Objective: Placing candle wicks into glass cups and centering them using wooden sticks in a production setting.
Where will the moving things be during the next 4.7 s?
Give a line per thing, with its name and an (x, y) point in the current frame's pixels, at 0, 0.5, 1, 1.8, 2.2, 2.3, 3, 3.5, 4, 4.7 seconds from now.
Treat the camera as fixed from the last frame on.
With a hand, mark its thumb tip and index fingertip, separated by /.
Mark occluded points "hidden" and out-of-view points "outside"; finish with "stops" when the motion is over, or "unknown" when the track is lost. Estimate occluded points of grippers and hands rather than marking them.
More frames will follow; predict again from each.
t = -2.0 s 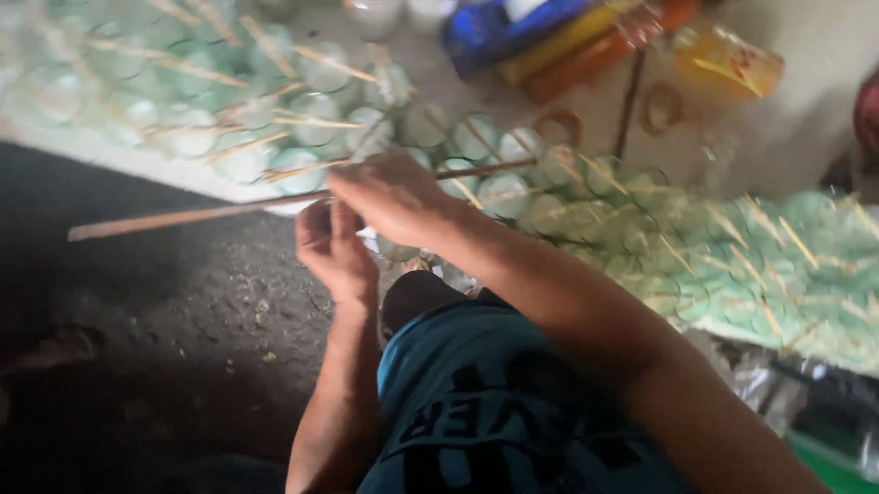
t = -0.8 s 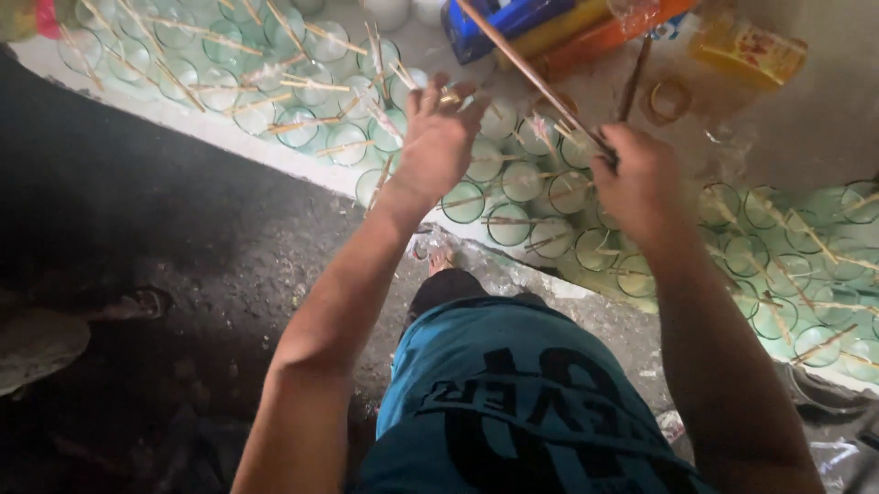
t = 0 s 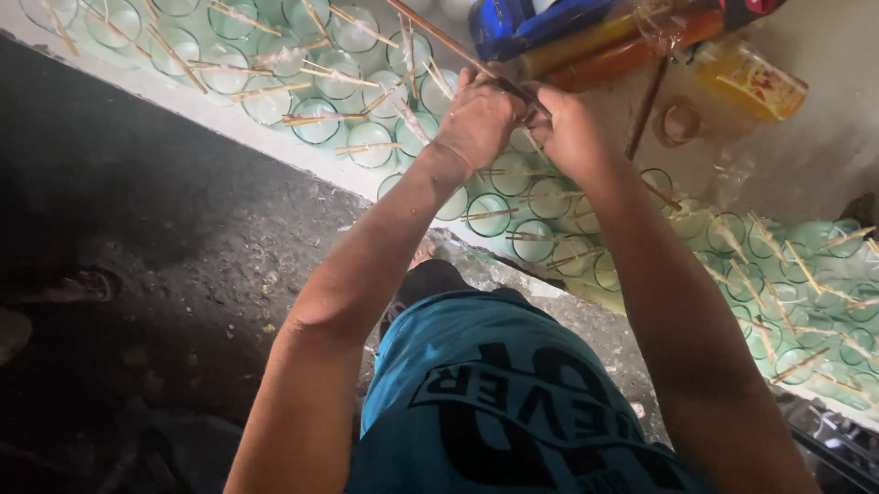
long thin wooden stick: (492, 74) (490, 74) (487, 73) (492, 69) (518, 74) (530, 72) (712, 96) (707, 155) (570, 131) (536, 124)
left hand: (502, 119)/(512, 134) (512, 121)/(516, 135) (512, 120)/(515, 134) (505, 119)/(518, 133) (523, 120)/(525, 110) (527, 125)/(521, 114) (533, 127)/(533, 117) (511, 246)/(515, 227) (496, 277)/(495, 263) (519, 202)/(519, 203)
right hand: (534, 123)/(521, 94) (533, 133)/(520, 75) (535, 136)/(518, 96) (544, 132)/(540, 122) (544, 131)/(537, 105) (547, 126)/(543, 99) (688, 123)/(718, 136) (713, 226)/(723, 218) (600, 169)/(606, 136) (570, 157)/(578, 157)

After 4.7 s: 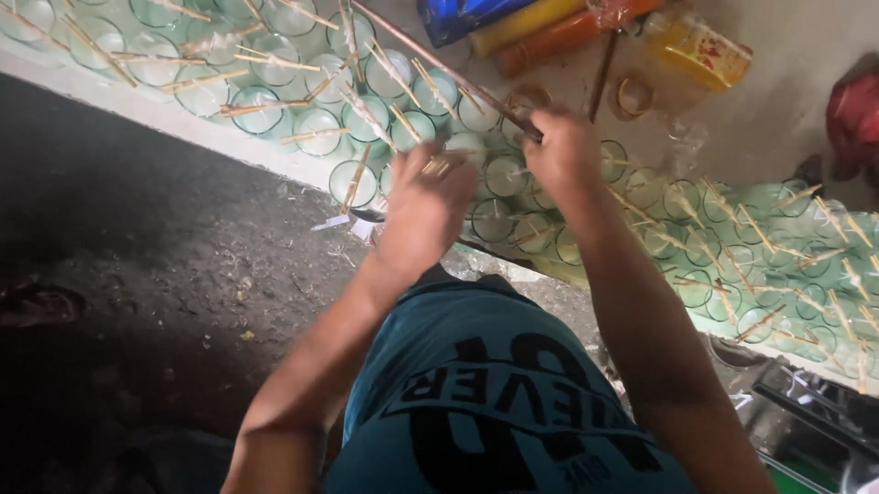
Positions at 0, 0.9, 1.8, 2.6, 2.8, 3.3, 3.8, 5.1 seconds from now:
long thin wooden stick: (488, 100) (484, 85) (770, 243) (839, 320) (833, 339) (842, 394) (845, 440) outside
left hand: (470, 178)/(471, 179) (509, 136)/(521, 118) (517, 150)/(530, 124) (623, 251)/(640, 220) (651, 255)/(668, 226) (700, 293)/(719, 267) (800, 395)/(821, 371) outside
right hand: (524, 132)/(532, 131) (534, 134)/(538, 134) (746, 286)/(756, 276) (787, 371)/(795, 373) (783, 399)/(791, 393) (783, 437)/(799, 440) (816, 481)/(822, 478) outside

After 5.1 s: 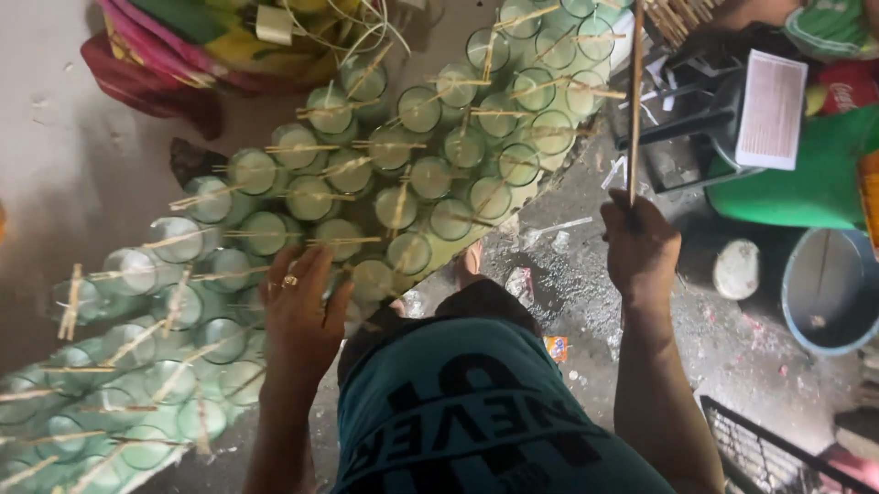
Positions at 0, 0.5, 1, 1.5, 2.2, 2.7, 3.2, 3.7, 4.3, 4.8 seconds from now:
long thin wooden stick: (633, 130) (666, 40) (566, 47) (557, 45) (561, 61) (559, 53) (599, 22) outside outside outside
left hand: (354, 281)/(333, 252) (472, 243)/(448, 218) (531, 159)/(541, 136) (575, 99)/(580, 94) (561, 99)/(572, 100) (556, 110)/(572, 93) (565, 111)/(578, 89) (590, 54)/(602, 28) (601, 11)/outside outside
right hand: (607, 201)/(613, 190) (652, 110)/(657, 94) (599, 82)/(595, 69) (594, 87)/(584, 54) (587, 85)/(585, 49) (586, 86)/(592, 63) (622, 52)/(615, 39) outside outside outside

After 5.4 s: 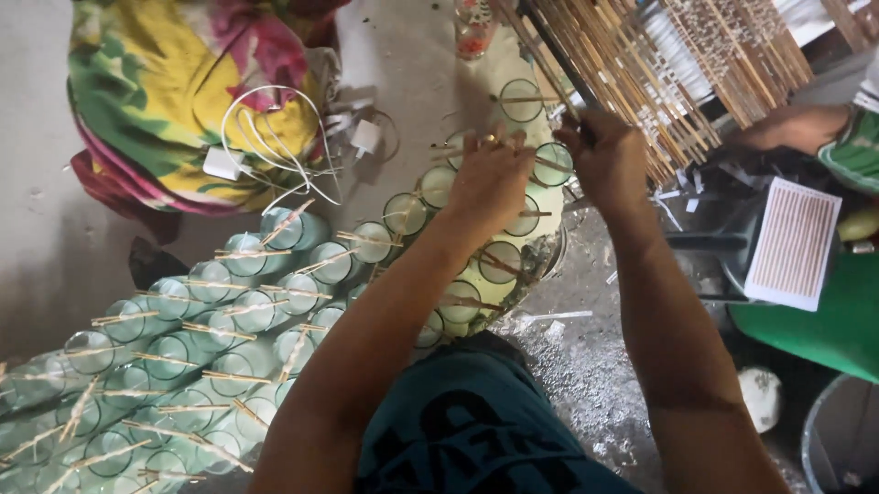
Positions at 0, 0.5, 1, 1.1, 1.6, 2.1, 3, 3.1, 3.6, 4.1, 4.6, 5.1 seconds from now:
long thin wooden stick: (560, 89) (496, 76) (489, 66) (497, 82) (516, 46) (500, 67) (505, 96) (488, 99) (421, 174) (443, 152) (527, 145) (465, 152)
left hand: (513, 174)/(527, 163) (490, 135)/(507, 95) (475, 133)/(507, 98) (473, 133)/(507, 97) (482, 133)/(509, 108) (486, 128)/(507, 124) (290, 331)/(263, 307) (276, 344)/(246, 324) (258, 382)/(223, 360) (256, 389)/(229, 368) (274, 377)/(244, 356) (279, 414)/(251, 395)
right hand: (551, 131)/(561, 120) (516, 94)/(515, 89) (520, 94)/(519, 91) (520, 90)/(518, 93) (528, 86)/(536, 90) (523, 90)/(534, 98) (519, 143)/(523, 136) (497, 150)/(500, 144) (437, 193)/(434, 182) (460, 185)/(461, 176) (537, 235)/(540, 224) (498, 237)/(501, 224)

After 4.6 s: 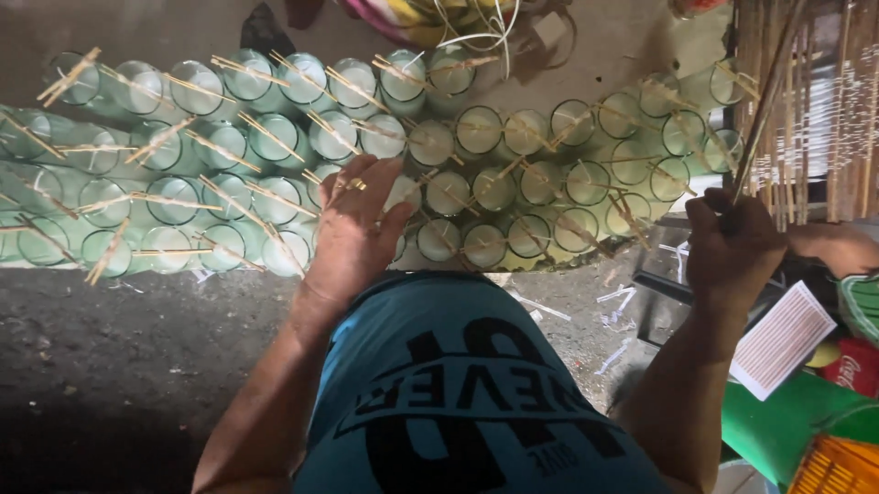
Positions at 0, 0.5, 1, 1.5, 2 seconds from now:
long thin wooden stick: (762, 110) (694, 87) (564, 92) (435, 124) (439, 97)
left hand: (408, 205)/(400, 167) (394, 243)/(380, 210) (365, 275)/(351, 245) (238, 302)/(211, 273) (207, 307)/(180, 282)
right hand: (701, 202)/(713, 193) (663, 187)/(670, 176) (574, 179)/(578, 165) (463, 155)/(462, 132) (466, 141)/(462, 123)

